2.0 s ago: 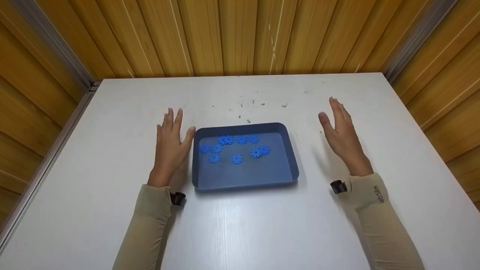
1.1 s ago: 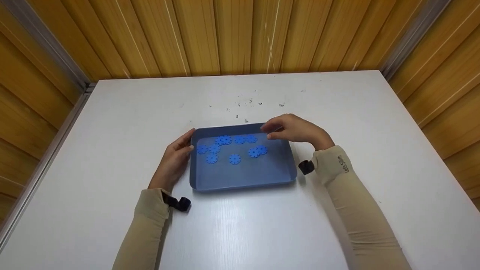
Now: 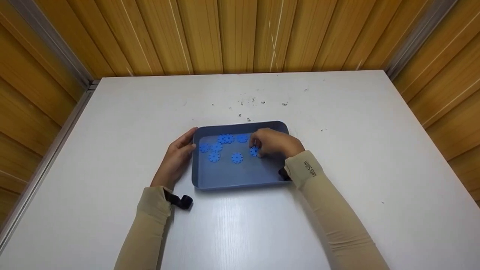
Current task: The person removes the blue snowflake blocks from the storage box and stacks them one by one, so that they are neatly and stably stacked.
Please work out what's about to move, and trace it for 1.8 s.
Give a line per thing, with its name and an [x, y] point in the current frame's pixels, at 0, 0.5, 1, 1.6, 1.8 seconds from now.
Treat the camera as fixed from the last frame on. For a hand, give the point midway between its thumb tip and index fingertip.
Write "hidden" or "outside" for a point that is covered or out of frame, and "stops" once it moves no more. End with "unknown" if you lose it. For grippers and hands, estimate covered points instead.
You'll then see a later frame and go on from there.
blue snowflake block: [254, 151] [256, 152] [256, 152] [266, 142] [273, 139]
right hand: [259, 155] [259, 152] [259, 149] [271, 140] [277, 137]

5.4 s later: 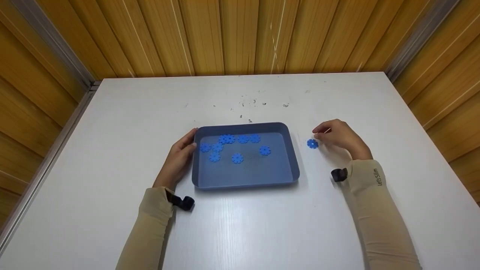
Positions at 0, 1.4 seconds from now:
right hand: [319, 137] [277, 139]

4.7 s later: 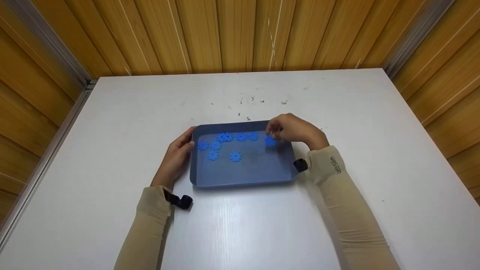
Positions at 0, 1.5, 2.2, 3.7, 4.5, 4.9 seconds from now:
blue snowflake block: [271, 141] [300, 134] [311, 138] stops
right hand: [274, 139] [307, 134] [319, 137] [319, 139] [318, 135] [311, 130]

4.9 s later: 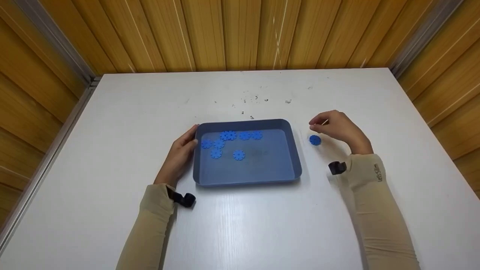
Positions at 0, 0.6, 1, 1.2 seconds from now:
right hand: [315, 129] [294, 128] [278, 132] unknown

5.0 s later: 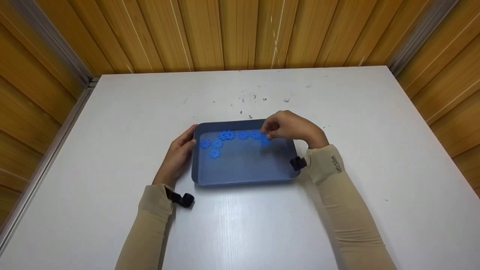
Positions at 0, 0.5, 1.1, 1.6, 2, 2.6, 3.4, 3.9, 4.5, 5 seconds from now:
blue snowflake block: [265, 139] [281, 134] [296, 131] [305, 134] [311, 136] [314, 138] stops
right hand: [270, 139] [286, 132] [303, 129] [313, 133] [318, 134] [321, 136] [323, 136] [322, 136] [320, 130] [314, 123]

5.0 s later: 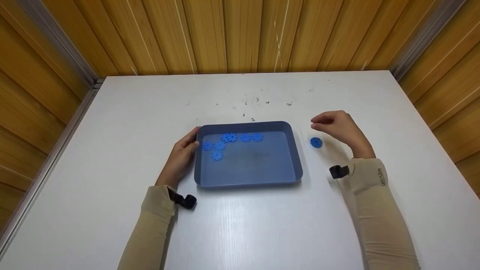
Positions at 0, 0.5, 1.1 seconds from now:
right hand: [316, 126] [304, 123] unknown

